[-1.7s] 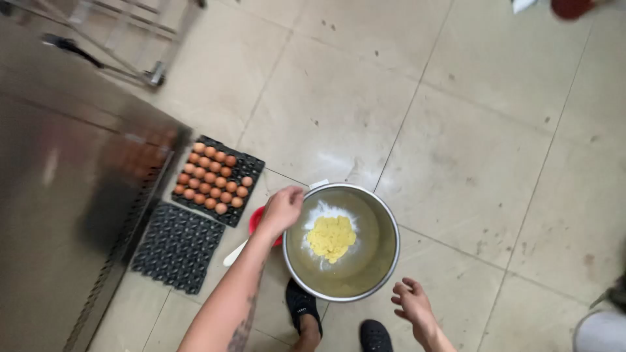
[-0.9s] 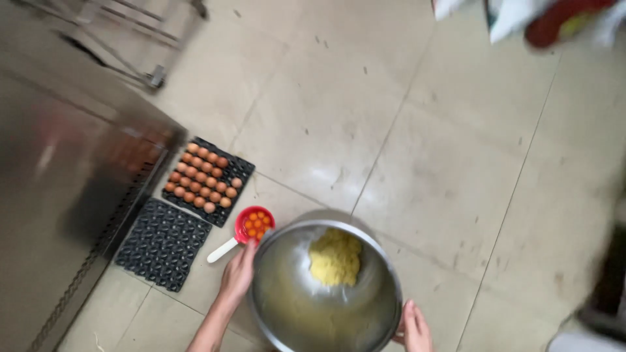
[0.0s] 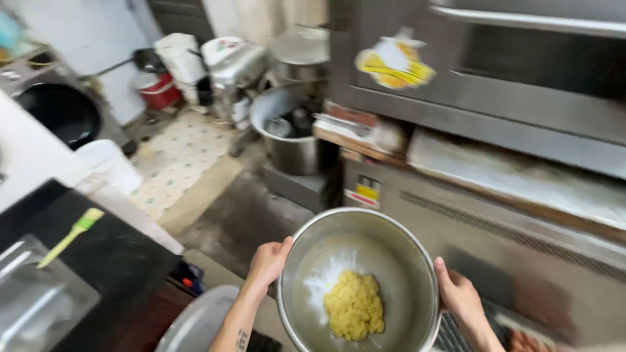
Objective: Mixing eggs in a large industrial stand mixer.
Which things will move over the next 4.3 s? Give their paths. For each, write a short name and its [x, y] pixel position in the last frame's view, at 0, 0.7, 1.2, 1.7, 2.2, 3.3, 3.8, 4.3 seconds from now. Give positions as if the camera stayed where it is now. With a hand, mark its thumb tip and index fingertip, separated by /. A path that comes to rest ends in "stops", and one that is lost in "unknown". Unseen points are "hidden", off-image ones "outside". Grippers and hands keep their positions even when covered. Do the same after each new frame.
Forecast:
steel mixing bowl: [358, 288] [224, 169] [196, 134] [192, 141] [201, 151] [210, 159] stops
left hand: [288, 241]/[286, 265] [148, 149]/[153, 163] [125, 114]/[130, 125] [136, 124]/[140, 131] [157, 134]/[157, 139] [193, 121]/[190, 131] [178, 140]/[177, 149] [180, 130]/[178, 141]
right hand: [440, 262]/[432, 288] [243, 107]/[253, 123] [199, 74]/[210, 85] [198, 92]/[207, 97] [210, 118]/[217, 119] [229, 135]/[222, 145] [226, 115]/[231, 126] [229, 131]/[227, 144]

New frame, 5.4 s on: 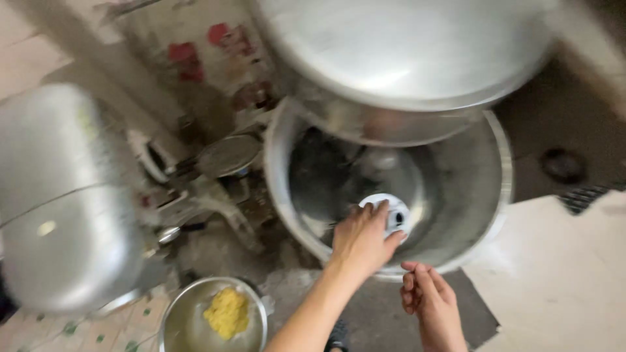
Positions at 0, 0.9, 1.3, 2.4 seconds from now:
wire whisk attachment: [379, 217] [264, 297] outside outside
left hand: [396, 235]/[384, 205] outside outside outside
right hand: [421, 270]/[403, 269] [259, 347]/[241, 322] outside outside

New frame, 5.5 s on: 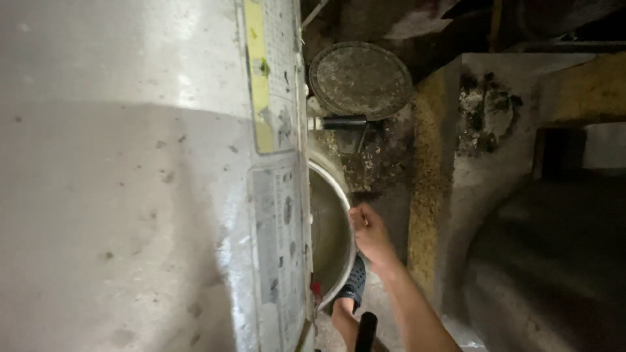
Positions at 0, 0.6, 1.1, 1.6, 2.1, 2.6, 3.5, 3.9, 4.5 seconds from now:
steel mixing bowl: [328, 233] [318, 227] [314, 248] [310, 269] [317, 198] [319, 215] stops
wire whisk attachment: hidden hidden hidden [315, 269] [318, 211] [326, 190] [335, 185] [335, 182] [327, 191]
right hand: [352, 212]/[351, 223] [329, 240]/[332, 249] [370, 243]/[370, 251] [368, 240]/[369, 247] [381, 192]/[386, 189] [348, 174]/[359, 168] [357, 173]/[363, 159] [361, 159]/[360, 144] [351, 191]/[357, 182]

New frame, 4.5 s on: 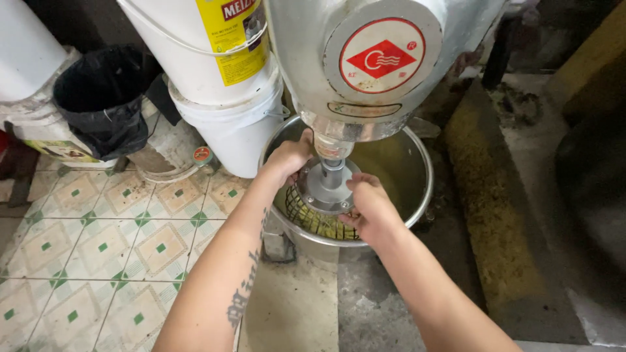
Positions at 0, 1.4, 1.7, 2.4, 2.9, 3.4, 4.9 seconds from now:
wire whisk attachment: [326, 193] [311, 224] [311, 224] hidden hidden hidden hidden
mixer bowl-lift crank handle: hidden hidden hidden outside [299, 75] [301, 56] [284, 40]
left hand: [307, 133]/[306, 161] [165, 38]/[196, 79] unknown
right hand: [352, 179]/[358, 176] [328, 281]/[333, 277] [365, 294]/[368, 277] outside [295, 81]/[303, 86] [294, 64]/[305, 64] [271, 51]/[285, 49]

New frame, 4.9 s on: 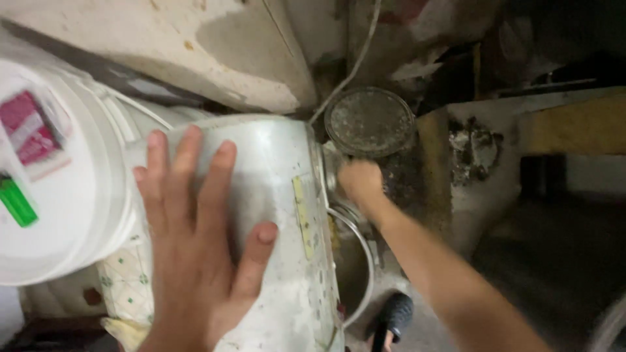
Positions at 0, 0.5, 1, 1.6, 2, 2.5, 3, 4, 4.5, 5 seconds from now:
mixer bowl-lift crank handle: [356, 178] [361, 191] [354, 172] [352, 149] [355, 181] [357, 185] [396, 188] stops
black-handled mixer speed lever: [379, 337] [379, 337] [379, 337] [379, 337] [379, 337] [379, 337] [379, 337] outside outside outside
left hand: [270, 218]/[226, 146] [270, 215]/[229, 148] [269, 202]/[222, 130] [270, 205]/[223, 133] [260, 199]/[211, 122] [273, 205]/[223, 128] [277, 201]/[226, 127] outside/[372, 336] outside/[377, 344] outside/[386, 345]
right hand: [344, 180]/[355, 178] [353, 189]/[361, 189] [352, 167]/[359, 173] [346, 159]/[357, 157] [345, 187]/[357, 183] [352, 182]/[355, 185] [373, 267]/[376, 245] [442, 347]/[432, 337] [434, 327]/[417, 319] [447, 315]/[431, 297]

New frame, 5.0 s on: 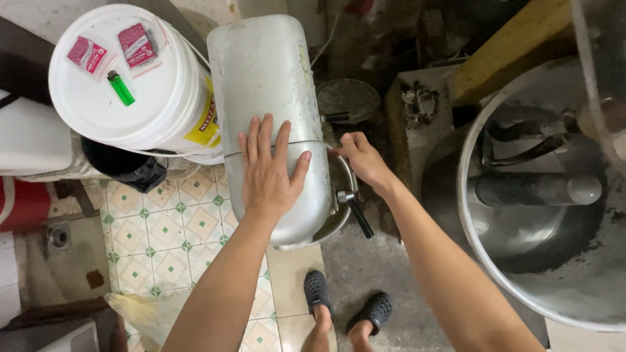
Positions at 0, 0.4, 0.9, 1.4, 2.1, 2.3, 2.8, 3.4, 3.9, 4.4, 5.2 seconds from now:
left hand: [311, 154]/[289, 125] [312, 152]/[288, 123] [442, 224]/[441, 193] [590, 311]/[582, 274] [395, 259]/[407, 226] [323, 192]/[306, 159] [326, 194]/[300, 156] [320, 191]/[292, 156] [323, 191]/[295, 155] [321, 183]/[296, 147] [320, 178]/[296, 144]
right hand: [344, 136]/[342, 142] [411, 181]/[400, 182] [440, 253]/[431, 226] [580, 318]/[532, 270] [459, 258]/[421, 239] [394, 232]/[387, 224] [356, 214]/[355, 225] [355, 213]/[353, 219] [358, 213]/[357, 217] [356, 210]/[353, 216] [358, 206]/[357, 214]

